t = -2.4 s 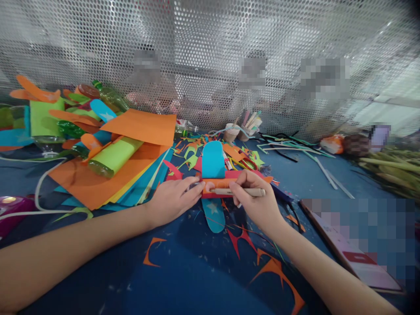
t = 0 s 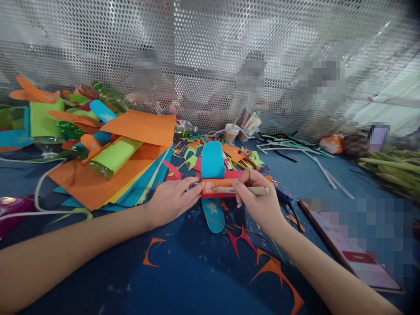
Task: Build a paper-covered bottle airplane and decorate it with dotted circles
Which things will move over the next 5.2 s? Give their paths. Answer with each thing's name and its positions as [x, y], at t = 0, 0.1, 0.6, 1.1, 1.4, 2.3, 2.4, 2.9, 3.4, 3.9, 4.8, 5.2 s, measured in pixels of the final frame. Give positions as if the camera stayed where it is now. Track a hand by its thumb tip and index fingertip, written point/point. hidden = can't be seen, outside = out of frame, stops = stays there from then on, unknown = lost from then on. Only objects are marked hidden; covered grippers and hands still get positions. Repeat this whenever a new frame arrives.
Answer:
beige marker pen: [241, 190] [240, 190] [240, 190] [239, 190] [238, 190] [240, 190] [240, 189] [242, 189] [242, 189] [293, 184] [247, 182] [246, 181]
right hand: [233, 181]/[244, 190] [232, 181]/[244, 190] [232, 182]/[243, 190] [231, 182]/[242, 190] [230, 182]/[242, 190] [232, 181]/[244, 190] [232, 181]/[243, 188] [234, 181]/[245, 189] [234, 180]/[245, 189] [296, 163]/[288, 170] [236, 173]/[243, 182] [235, 173]/[243, 181]

